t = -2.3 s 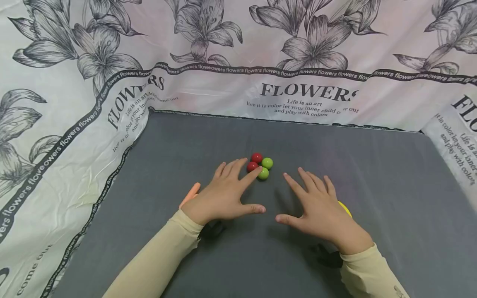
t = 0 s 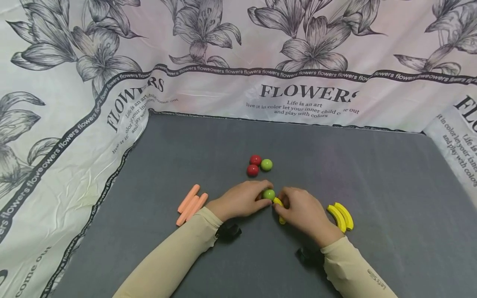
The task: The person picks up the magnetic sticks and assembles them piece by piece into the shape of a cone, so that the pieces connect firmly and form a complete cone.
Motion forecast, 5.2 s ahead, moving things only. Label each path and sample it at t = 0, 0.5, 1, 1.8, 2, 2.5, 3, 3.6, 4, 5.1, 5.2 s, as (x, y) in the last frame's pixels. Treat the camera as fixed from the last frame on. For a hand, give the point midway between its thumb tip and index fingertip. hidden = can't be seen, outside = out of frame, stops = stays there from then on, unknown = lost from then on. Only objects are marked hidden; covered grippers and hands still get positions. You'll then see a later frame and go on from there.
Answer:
green magnetic ball: (269, 195) (274, 195) (276, 198) (275, 207) (275, 210) (277, 216) (277, 218) (272, 217) (270, 219) hidden hidden
green magnetic ball: (267, 165) (267, 165) (267, 165) (267, 165) (267, 165) (267, 165) (267, 165) (267, 165) (267, 165) (274, 173) (279, 179)
curved yellow magnetic stick: (280, 208) (273, 217) (270, 211) (260, 208) (260, 210) (261, 214) (261, 215) hidden hidden (245, 197) (245, 196)
curved yellow magnetic stick: (338, 216) (338, 216) (338, 216) (338, 216) (339, 221) (316, 215) (295, 210) (288, 215) (284, 219) stops
left hand: (276, 196) (277, 194) (273, 214) (261, 211) (261, 213) (264, 216) (264, 218) (276, 221) (274, 222) (282, 224) (280, 223)
right hand: (280, 204) (279, 196) (280, 202) (328, 204) (333, 209) (317, 204) (298, 200) (293, 205) (290, 205) (276, 173) (280, 180)

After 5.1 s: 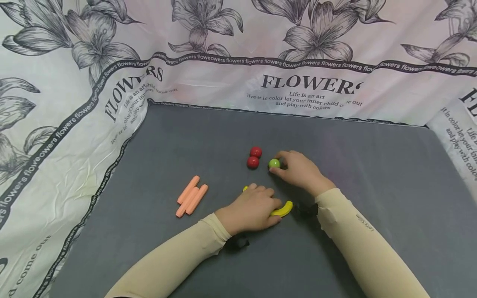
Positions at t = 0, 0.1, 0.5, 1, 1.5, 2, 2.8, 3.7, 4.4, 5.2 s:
green magnetic ball: (274, 165) (279, 171) (293, 194) (294, 200) (296, 206) (297, 214) (279, 218) stops
red magnetic ball: (253, 162) (253, 162) (253, 162) (253, 162) (253, 162) (253, 162) (253, 162) (253, 162) (252, 163) (264, 181)
curved yellow magnetic stick: (245, 189) (245, 188) (245, 186) (249, 181) (251, 185) (259, 180) (260, 181) (248, 191) stops
curved yellow magnetic stick: (283, 210) (282, 210) (280, 210) (281, 211) (284, 215) (282, 218) (282, 219) (260, 221) stops
curved yellow magnetic stick: (347, 211) (347, 211) (347, 211) (347, 211) (345, 213) (344, 215) (308, 205) (290, 205) stops
left hand: (281, 215) (280, 215) (277, 213) (277, 214) (280, 217) (280, 219) (277, 219) (255, 189) stops
right hand: (276, 165) (280, 172) (292, 197) (296, 206) (312, 196) (333, 197) (305, 194) (284, 192) (254, 164) (266, 180)

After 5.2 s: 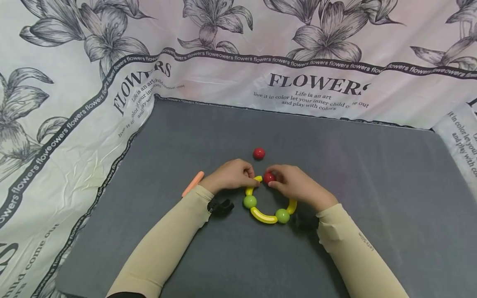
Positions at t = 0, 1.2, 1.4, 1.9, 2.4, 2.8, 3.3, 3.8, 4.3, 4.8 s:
green magnetic ball: (282, 215) (282, 215) (282, 215) (282, 215) (282, 215) (282, 215) (282, 215) (282, 215) (283, 213) (267, 226)
red magnetic ball: (268, 178) (269, 181) (269, 181) (269, 181) (269, 181) (269, 181) (269, 181) (269, 181) (266, 184) (275, 194)
curved yellow magnetic stick: (251, 185) (251, 187) (252, 187) (253, 187) (253, 187) (253, 187) (253, 187) (253, 187) (252, 189) (262, 188)
curved yellow magnetic stick: (263, 218) (263, 218) (263, 218) (263, 218) (263, 218) (263, 218) (263, 218) (263, 218) (264, 220) (248, 218)
curved yellow magnetic stick: (293, 204) (286, 193) (284, 192) (282, 191) (282, 191) (281, 191) (279, 192) (278, 192) (279, 193) (279, 214)
straight peach magnetic stick: (193, 184) (193, 184) (193, 184) hidden hidden hidden (265, 171) (266, 172) (266, 175) (276, 184)
left hand: (259, 184) (261, 186) (261, 186) (237, 171) (205, 175) (228, 165) (269, 170) (272, 173) (254, 192) (263, 188)
right hand: (270, 178) (284, 189) (282, 189) (283, 192) (284, 193) (283, 192) (280, 192) (279, 193) (280, 193) (276, 196)

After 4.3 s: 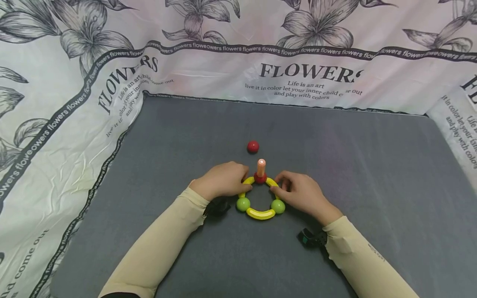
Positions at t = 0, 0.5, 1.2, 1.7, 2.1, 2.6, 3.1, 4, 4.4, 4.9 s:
green magnetic ball: (243, 204) (239, 195) (242, 182) (242, 182) (242, 182) (242, 182) (243, 183) (250, 172) (252, 168) (252, 168)
green magnetic ball: (278, 206) (264, 220) (260, 211) (260, 211) (260, 211) (260, 211) (260, 211) (237, 200) (236, 195) (236, 195)
red magnetic ball: (260, 178) (270, 187) (274, 182) (274, 183) (274, 183) (274, 182) (275, 183) (272, 197) stops
curved yellow magnetic stick: (247, 183) (257, 182) (258, 176) (258, 176) (258, 176) (258, 176) (258, 176) (263, 177) stops
curved yellow magnetic stick: (260, 214) (244, 213) (243, 201) (243, 201) (243, 201) (243, 201) (244, 202) (236, 182) (236, 176) (236, 176)
curved yellow magnetic stick: (274, 186) (275, 207) (275, 202) (274, 202) (274, 202) (274, 202) (275, 202) (255, 208) stops
straight peach magnetic stick: (261, 168) (271, 177) (276, 172) (276, 172) (277, 172) (276, 172) (277, 172) (273, 186) stops
straight peach magnetic stick: (194, 194) (194, 194) (194, 194) (216, 177) (233, 164) (243, 171) (243, 171) (252, 163) (254, 160) (254, 160)
straight peach magnetic stick: (184, 199) (184, 199) (184, 199) (184, 199) (184, 199) (184, 199) (184, 199) (184, 199) (184, 199) (212, 189)
left hand: (249, 186) (259, 181) (208, 178) (213, 179) (241, 164) (248, 172) (242, 196) (240, 178) (206, 178) (205, 183)
right hand: (276, 186) (271, 189) (275, 183) (275, 184) (275, 184) (275, 184) (275, 184) (268, 199) stops

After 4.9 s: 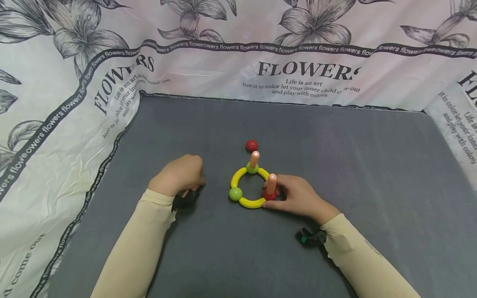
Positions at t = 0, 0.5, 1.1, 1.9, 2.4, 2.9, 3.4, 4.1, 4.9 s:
red magnetic ball: (251, 146) (251, 146) (251, 146) (251, 146) (252, 146) (262, 139) (257, 152) (250, 163) (253, 165)
straight peach magnetic stick: (208, 191) (238, 179) (240, 180) stops
left hand: (204, 184) (248, 175) (232, 159) (240, 185) stops
right hand: (268, 199) (268, 197) (268, 198) (267, 149) (254, 144) (264, 139) (259, 153) (254, 166) (264, 183)

